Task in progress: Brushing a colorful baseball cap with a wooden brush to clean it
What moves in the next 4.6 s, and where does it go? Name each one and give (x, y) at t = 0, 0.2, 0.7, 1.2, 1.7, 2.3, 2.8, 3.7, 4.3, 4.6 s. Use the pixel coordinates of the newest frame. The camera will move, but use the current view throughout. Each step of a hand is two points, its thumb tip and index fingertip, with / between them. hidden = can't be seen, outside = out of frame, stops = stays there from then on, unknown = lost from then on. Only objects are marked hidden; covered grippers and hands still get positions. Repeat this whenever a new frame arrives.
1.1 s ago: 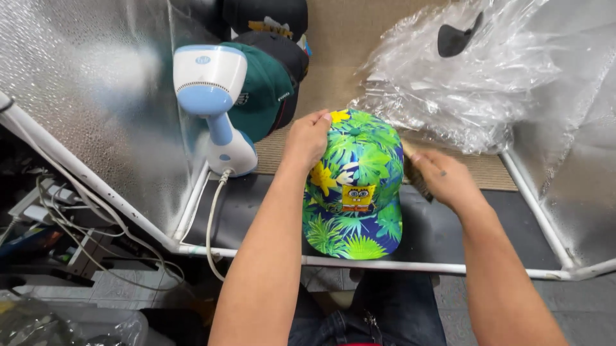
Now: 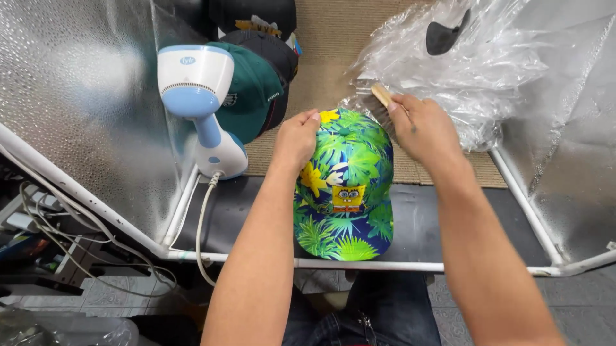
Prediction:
wooden brush: (386, 106) (355, 121) (366, 131) (353, 109) (404, 140) (408, 165) (399, 231) (350, 239) (356, 276) (301, 239)
right hand: (391, 104)/(392, 101) (377, 136)/(380, 130) (374, 144)/(380, 129) (356, 105)/(356, 102) (412, 143)/(421, 125) (409, 179)/(422, 157) (406, 251)/(408, 231) (366, 258)/(358, 240) (376, 301)/(364, 275) (298, 260)/(312, 254)

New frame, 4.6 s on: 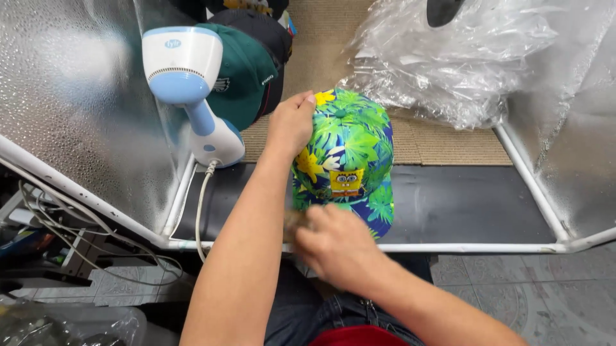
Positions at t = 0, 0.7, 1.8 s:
wooden brush: (298, 225) (335, 209) (430, 160)
right hand: (296, 245)/(310, 239) (353, 217)/(346, 205) (433, 182)/(446, 150)

